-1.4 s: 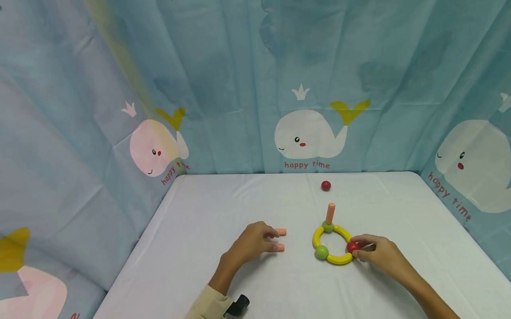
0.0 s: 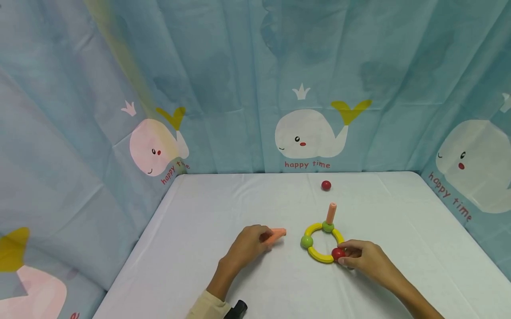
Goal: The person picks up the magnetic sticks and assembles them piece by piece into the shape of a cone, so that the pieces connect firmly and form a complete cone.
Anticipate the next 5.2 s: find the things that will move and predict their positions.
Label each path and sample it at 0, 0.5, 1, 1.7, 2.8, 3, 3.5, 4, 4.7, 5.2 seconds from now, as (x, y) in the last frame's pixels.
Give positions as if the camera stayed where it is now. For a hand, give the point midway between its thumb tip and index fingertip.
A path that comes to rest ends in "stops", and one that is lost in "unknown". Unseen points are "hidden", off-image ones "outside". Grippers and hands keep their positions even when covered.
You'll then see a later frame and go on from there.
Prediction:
orange magnetic stick: (272, 238) (292, 223) (309, 227) (311, 228) (313, 225) (314, 223) (319, 219) stops
left hand: (268, 244) (290, 228) (307, 231) (305, 237) (303, 237) (304, 234) (309, 225) (314, 226) (300, 226) (268, 236)
right hand: (335, 257) (333, 257) (333, 257) (333, 249) (331, 231) (336, 236) (338, 250) (337, 261) stops

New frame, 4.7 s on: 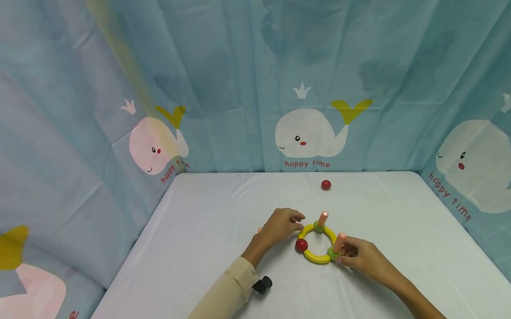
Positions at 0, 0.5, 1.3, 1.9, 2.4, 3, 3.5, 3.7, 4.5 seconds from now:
orange magnetic stick: (260, 230) (272, 232) (277, 227) (300, 225) (305, 230) stops
left hand: (300, 226) (268, 235) (273, 233) (298, 234) (302, 239) stops
right hand: (335, 261) (333, 260) (333, 259) (334, 259) (332, 259) (336, 244) (333, 208) (331, 199) (323, 187)

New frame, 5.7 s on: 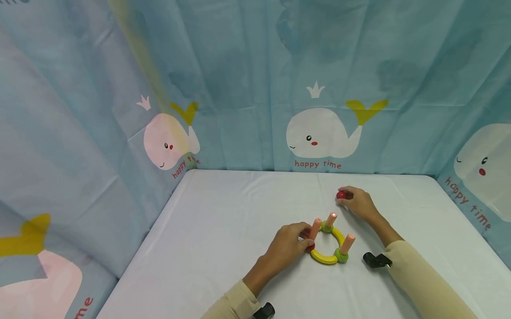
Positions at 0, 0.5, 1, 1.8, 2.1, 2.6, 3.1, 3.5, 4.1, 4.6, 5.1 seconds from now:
red magnetic ball: (341, 196) (339, 204) (340, 208) (333, 211) (332, 210) (327, 212) stops
left hand: (310, 239) (314, 232) stops
right hand: (335, 197) (335, 204) (335, 208) (331, 213) (330, 213) (323, 216) (323, 217) (341, 222) (341, 251) (337, 248) (332, 242)

